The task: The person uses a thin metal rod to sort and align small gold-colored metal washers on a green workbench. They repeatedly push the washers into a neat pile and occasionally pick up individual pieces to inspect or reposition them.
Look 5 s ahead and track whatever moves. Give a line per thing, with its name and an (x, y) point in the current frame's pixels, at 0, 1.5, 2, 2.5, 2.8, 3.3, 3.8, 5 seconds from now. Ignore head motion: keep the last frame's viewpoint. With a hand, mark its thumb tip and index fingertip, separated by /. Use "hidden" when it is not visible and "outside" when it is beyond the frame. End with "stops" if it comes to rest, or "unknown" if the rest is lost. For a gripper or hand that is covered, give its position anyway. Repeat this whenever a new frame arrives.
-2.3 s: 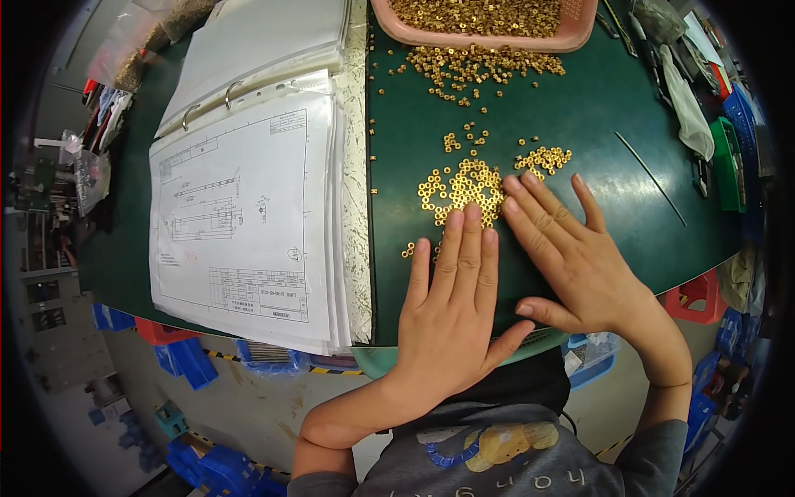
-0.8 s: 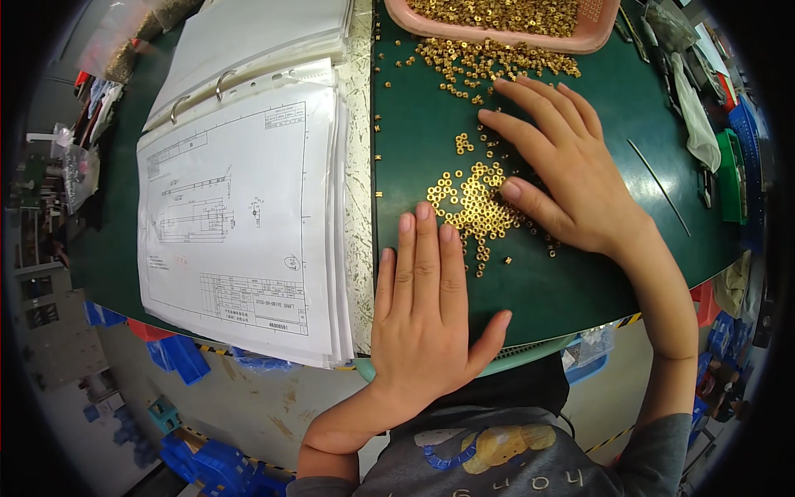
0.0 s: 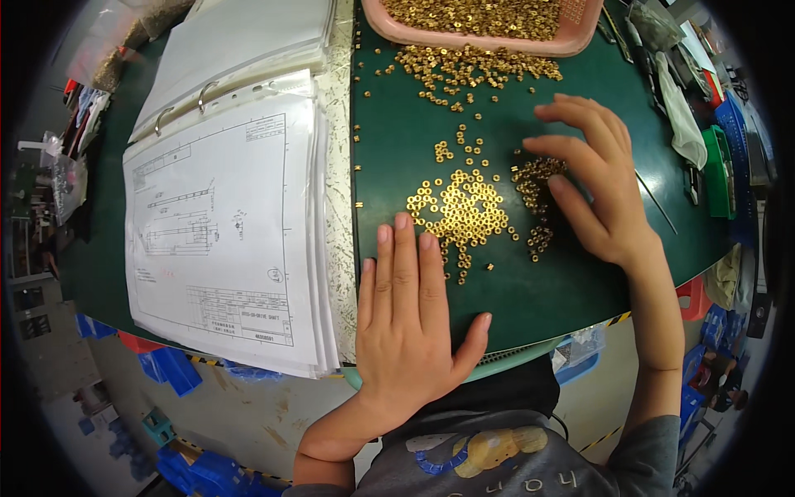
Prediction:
thin metal rod: (646, 188) hidden (646, 184) (594, 139) (572, 127) (486, 97) (480, 159) (536, 235)
pile of small gold washers: (472, 209) (472, 209) (472, 209) (472, 209) (472, 209) (472, 209) (471, 200) (500, 265)
left hand: (475, 315)/(425, 232) (489, 326)/(483, 257) (488, 324)/(486, 247) (489, 324)/(490, 242) (495, 324)/(477, 234) (479, 296)/(428, 212) (473, 243)/(403, 161) (441, 317)/(417, 225)
right hand: (556, 179)/(537, 142) (606, 200)/(599, 172) (649, 195)/(651, 180) (599, 144)/(600, 140) (597, 142)/(593, 133) (530, 108)/(518, 100) (532, 156)/(515, 150) (597, 223)/(595, 214)

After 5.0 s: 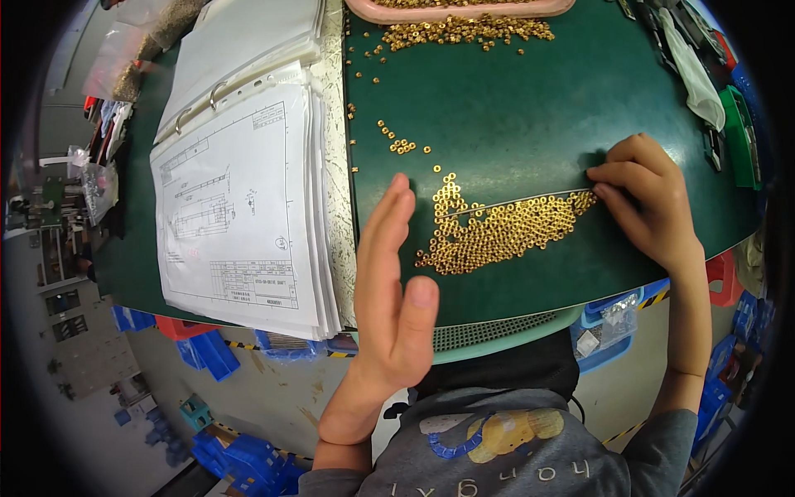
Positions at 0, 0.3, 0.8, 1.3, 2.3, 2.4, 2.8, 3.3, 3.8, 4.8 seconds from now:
thin metal rod: (534, 198) (535, 196) (536, 187) (472, 87) (519, 167) (519, 166) (551, 118) stops
left hand: (426, 278)/(403, 190) (422, 240)/(419, 200) (437, 215)/(435, 212) (348, 136)/(351, 126) (493, 294)/(434, 203) (490, 296)/(437, 204) (488, 295)/(465, 212) (484, 298)/(449, 217) (496, 292)/(481, 218) (447, 314)/(438, 265)
right hand: (604, 185)/(599, 175) (608, 182)/(607, 172) (613, 175)/(620, 170) (545, 77)/(543, 72) (581, 151)/(568, 140) (592, 151)/(578, 139) (610, 179)/(594, 154) (565, 221)/(545, 188) (560, 220)/(541, 190) (530, 231)/(499, 201)

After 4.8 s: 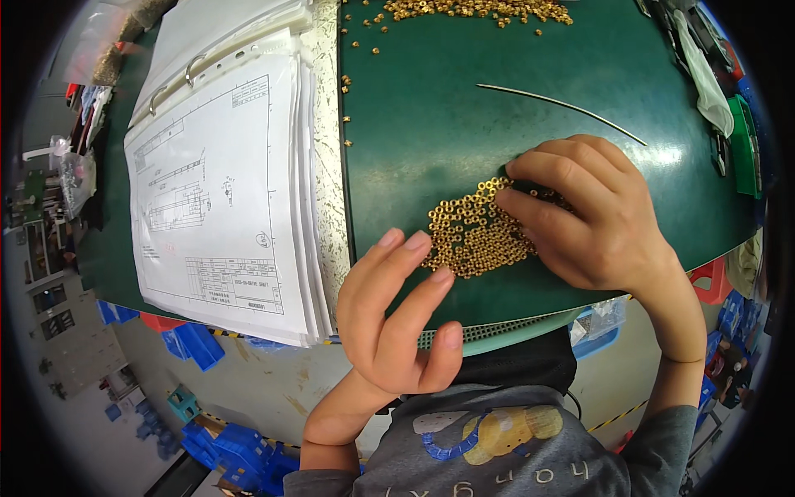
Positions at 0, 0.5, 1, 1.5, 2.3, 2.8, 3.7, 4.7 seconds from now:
left hand: (452, 320)/(444, 265) (453, 318)/(448, 282) (451, 313)/(452, 283) (450, 311)/(455, 280) (445, 309)/(453, 282) (438, 312)/(444, 286) (430, 315)/(436, 289) unknown
right hand: (542, 227)/(512, 193) (569, 231)/(551, 200) (555, 229)/(535, 200) (558, 230)/(544, 200) (574, 201)/(551, 172) (632, 193)/(625, 178) (617, 246)/(606, 219) (625, 237)/(622, 206)

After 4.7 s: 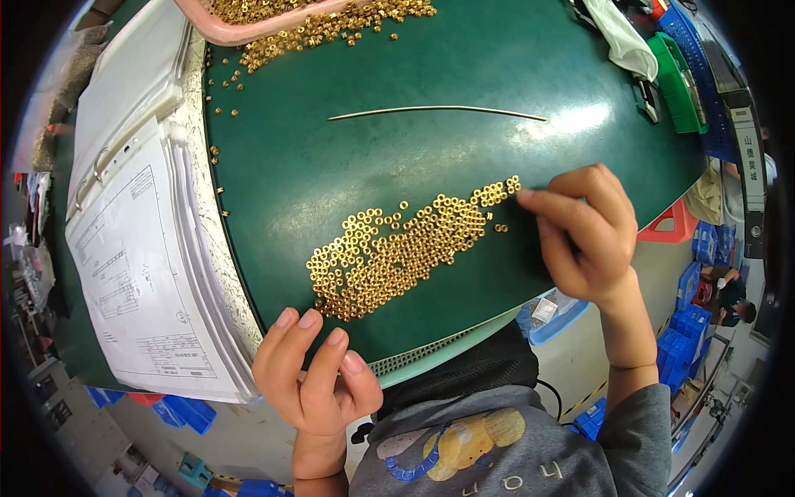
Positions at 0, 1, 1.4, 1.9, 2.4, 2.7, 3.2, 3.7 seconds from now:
thin metal rod: (441, 107) (441, 107) (441, 107) (448, 95) (500, 99) (514, 160) (442, 194) (423, 197)
right hand: (543, 225)/(526, 197) (521, 282)/(491, 253) (510, 284)/(474, 257) (547, 137)/(539, 126) (588, 154)/(575, 137) (586, 231)/(573, 210) (538, 268)/(516, 244) (523, 271)/(499, 249)

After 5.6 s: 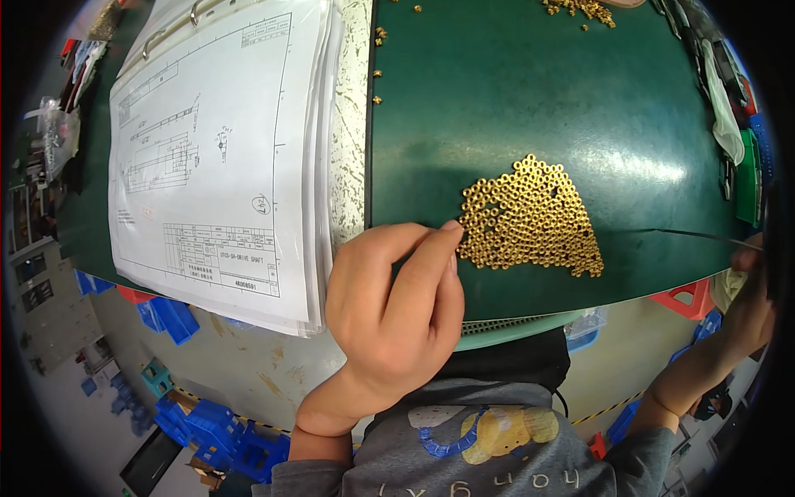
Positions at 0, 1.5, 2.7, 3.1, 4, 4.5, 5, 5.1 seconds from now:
thin metal rod: (708, 236) (627, 249) (633, 236) (632, 224) (620, 231) (649, 221) (639, 214) (621, 231)
single gold washer: hidden hidden hidden (490, 230) (582, 251) (242, 373) hidden hidden
left hand: (443, 249)/(454, 224) (460, 259)/(484, 235) (470, 247)/(481, 227) (469, 239)/(479, 226) (574, 260)/(564, 250) (240, 375)/(244, 367) (284, 310)/(284, 316) (279, 310)/(278, 317)
right hand: (762, 259)/(752, 243) (621, 245)/(594, 237) (615, 231)/(587, 225) (633, 219)/(596, 214) (574, 259)/(590, 237) (639, 217)/(640, 200) (615, 228)/(615, 201) (604, 251)/(599, 226)

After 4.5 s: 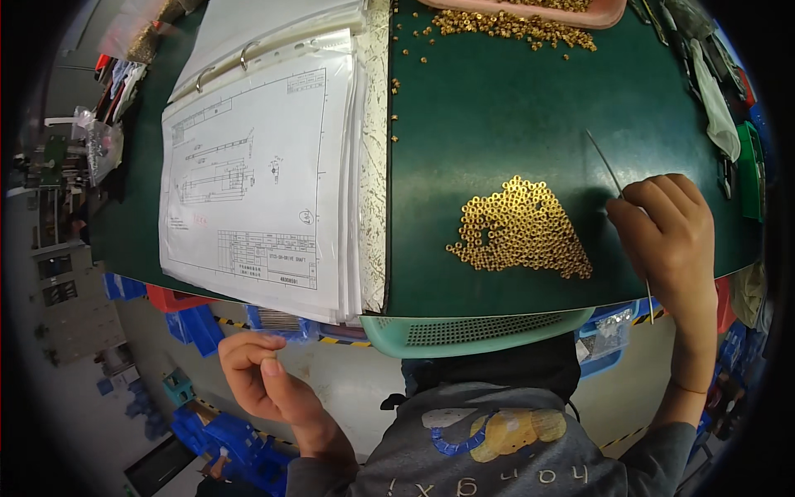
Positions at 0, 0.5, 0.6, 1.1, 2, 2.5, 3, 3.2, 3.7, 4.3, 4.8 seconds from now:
thin metal rod: (634, 224) (618, 217) (597, 232) (602, 298) (592, 296) (588, 293) (597, 294) (596, 292) (550, 251) (539, 232) (557, 242)
single gold washer: hidden hidden hidden hidden hidden hidden (491, 242) (485, 237) (472, 247) hidden hidden
left hand: (274, 355)/(277, 352) (315, 323)/(315, 329) (311, 323)/(309, 330) (379, 287)/(374, 280) (469, 253)/(474, 241) (470, 252)/(475, 240) (477, 247)/(479, 249) (469, 243)/(471, 246) (463, 257)/(446, 249) (435, 264)/(440, 251) (448, 258)/(461, 246)
right hand: (625, 222)/(621, 205) (600, 232)/(593, 207) (586, 253)/(574, 228) (583, 324)/(570, 302) (566, 314)/(560, 296) (561, 307)/(556, 291) (564, 306)/(561, 292) (562, 302)/(561, 288) (532, 261)/(532, 242) (524, 243)/(514, 226) (544, 264)/(540, 244)

